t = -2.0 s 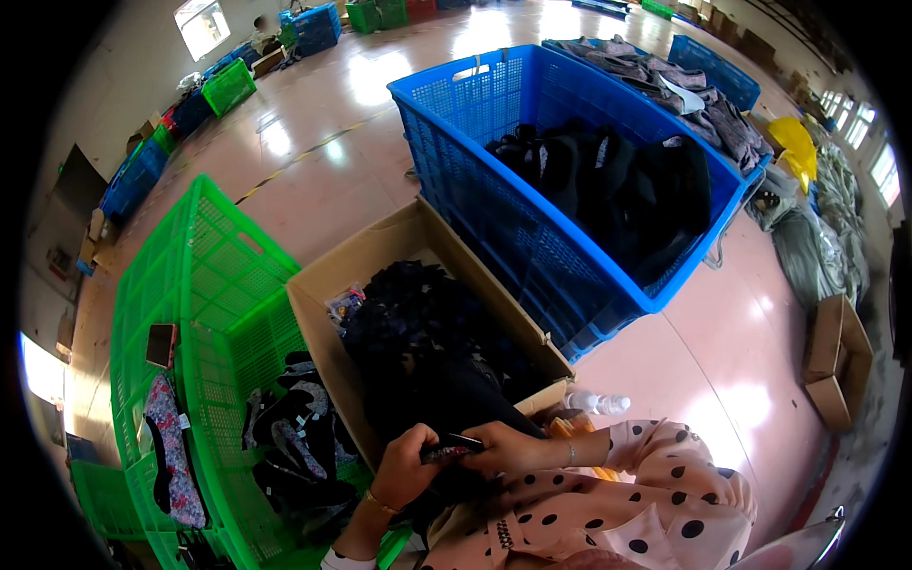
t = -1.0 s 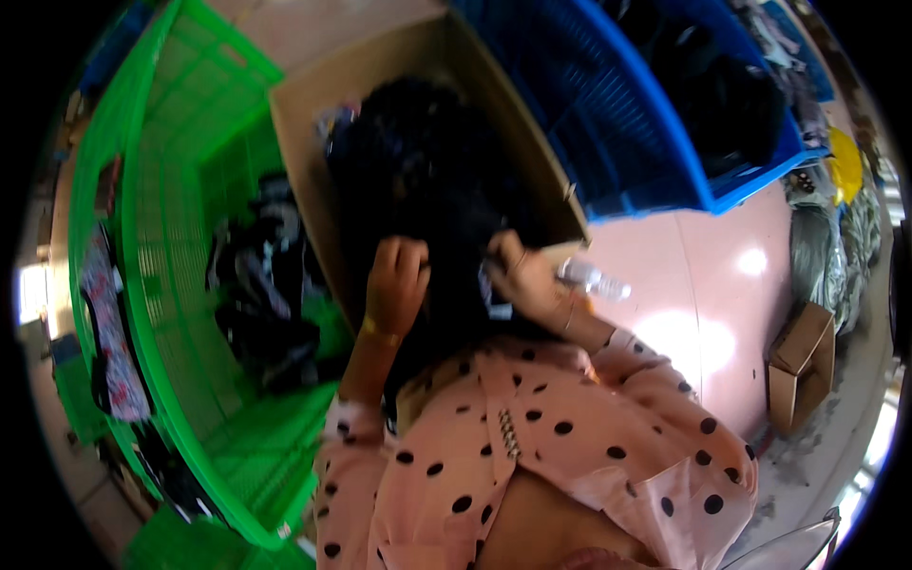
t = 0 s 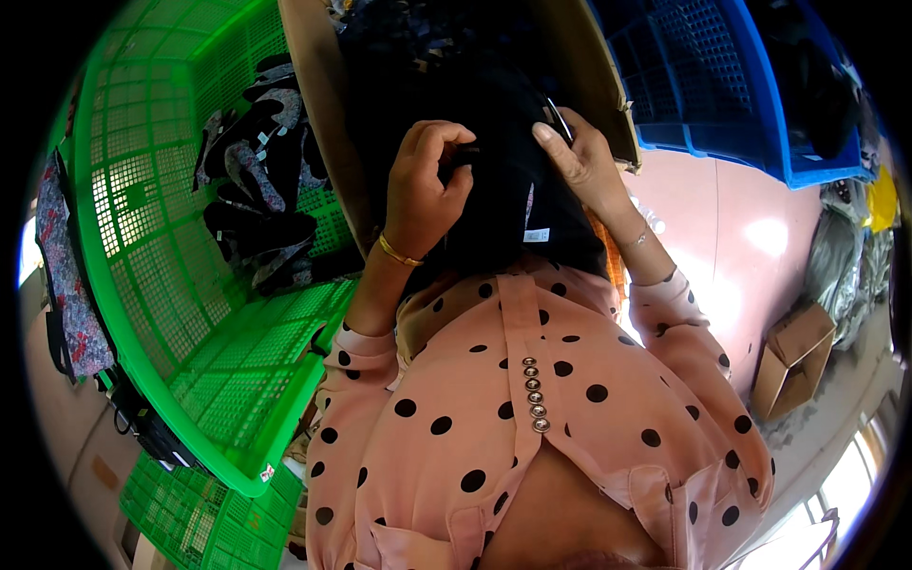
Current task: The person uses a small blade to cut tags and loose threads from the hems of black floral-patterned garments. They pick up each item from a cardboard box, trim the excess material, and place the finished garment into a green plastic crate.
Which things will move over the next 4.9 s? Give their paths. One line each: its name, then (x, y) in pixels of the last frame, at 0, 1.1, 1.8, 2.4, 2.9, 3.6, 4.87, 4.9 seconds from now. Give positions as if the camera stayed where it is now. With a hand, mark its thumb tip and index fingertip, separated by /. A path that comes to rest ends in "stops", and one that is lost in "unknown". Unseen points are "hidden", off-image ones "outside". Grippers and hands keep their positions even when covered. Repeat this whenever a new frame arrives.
small metal thread snips: (559, 123) (582, 210) (594, 180) (616, 108) (564, 171) (560, 204) (541, 180) (536, 169)
black floral fabric piece: (502, 192) (477, 181) (462, 176) (427, 167) (463, 181) (480, 185) (508, 213) (505, 201)
left hand: (460, 165)/(468, 136) (429, 170)/(430, 146) (444, 182)/(456, 164) (392, 165)/(410, 140) (467, 207)/(471, 182) (525, 244)/(489, 217) (510, 229)/(507, 210) (503, 215)/(500, 196)
right hand: (533, 131)/(538, 132) (548, 229)/(553, 185) (555, 190)/(563, 158) (608, 98)/(575, 120) (541, 185)/(548, 151) (531, 216)/(542, 208) (525, 222)/(525, 225) (517, 211)/(519, 214)

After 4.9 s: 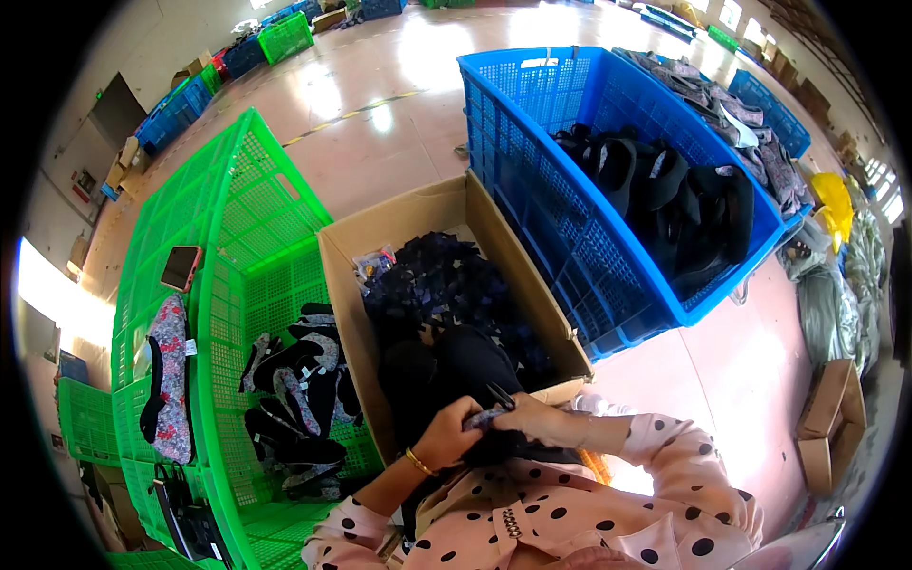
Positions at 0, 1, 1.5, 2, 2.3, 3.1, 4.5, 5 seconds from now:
small metal thread snips: (502, 398) hidden hidden hidden hidden (501, 384) (545, 408) (544, 405)
black floral fabric piece: (484, 422) (483, 420) (479, 400) (480, 379) (542, 338) hidden hidden hidden
left hand: (485, 431)/(481, 419) (475, 441)/(469, 407) (467, 416)/(460, 386) (452, 357)/(447, 343) (371, 390)/(365, 392) (402, 495)/(386, 473) (492, 436)/(492, 412) (488, 409)/(482, 414)
right hand: (493, 426)/(496, 429) (499, 434)/(501, 408) (498, 409)/(498, 388) (486, 351)/(493, 342) (557, 324)/(560, 322) (507, 372)/(497, 403) (527, 423)/(524, 415) (538, 412)/(542, 410)

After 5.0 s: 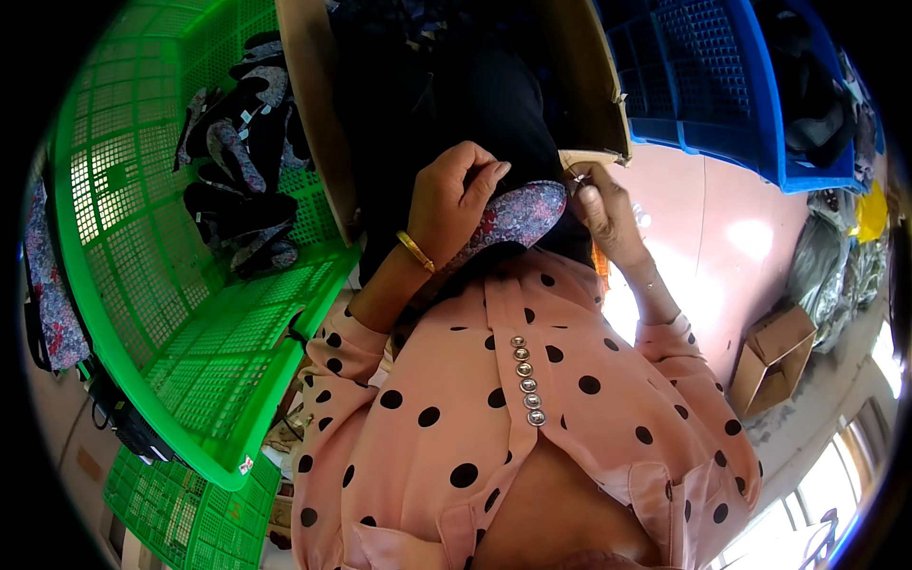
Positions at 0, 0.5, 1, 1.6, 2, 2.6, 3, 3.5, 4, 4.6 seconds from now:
small metal thread snips: (577, 180) (525, 185) (577, 183) (561, 125) (582, 70) (600, 157) (556, 181) (531, 145) (537, 136) (551, 152)
black floral fabric piece: (502, 225) (504, 229) (512, 204) (446, 160) (431, 163) (438, 178) (458, 190) (455, 181) (453, 179) (451, 159)
left hand: (503, 167)/(492, 173) (501, 163)/(486, 171) (523, 205)/(517, 146) (414, 107)/(413, 65) (360, 130)/(369, 94) (352, 198)/(331, 170) (529, 131)/(520, 117) (545, 118)/(539, 116) (538, 107)/(535, 102) (505, 169)/(503, 147)
right hand: (569, 189)/(568, 185) (523, 198)/(562, 183) (548, 201)/(552, 192) (512, 141)/(519, 104) (555, 77)/(544, 96) (614, 157)/(588, 175) (564, 183)/(559, 201) (533, 155)/(536, 169) (531, 146)/(536, 168) (546, 163)/(557, 162)

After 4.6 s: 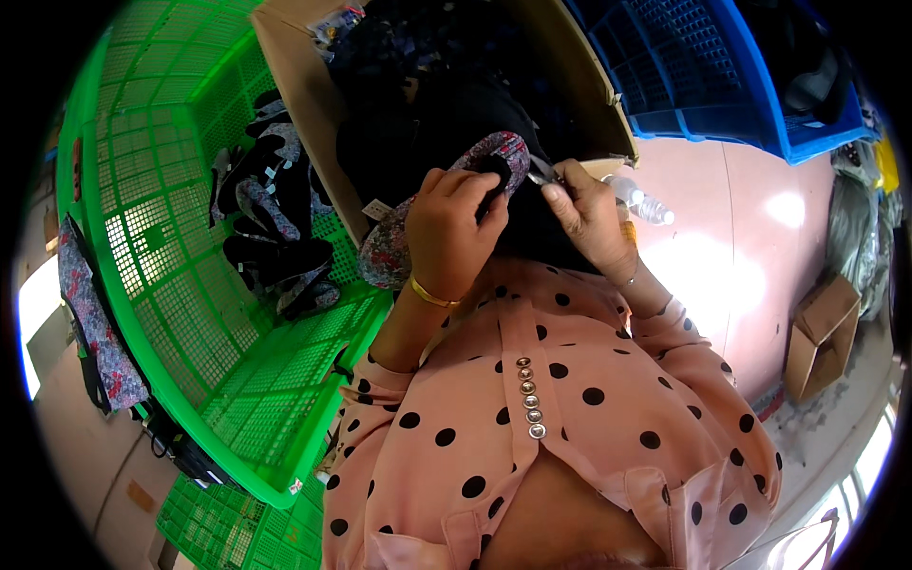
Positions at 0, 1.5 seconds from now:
small metal thread snips: (544, 174) (639, 128)
black floral fabric piece: (449, 199) (494, 211)
left hand: (501, 200)/(494, 179) (503, 225)/(500, 201)
right hand: (540, 186)/(553, 182) (610, 154)/(613, 181)

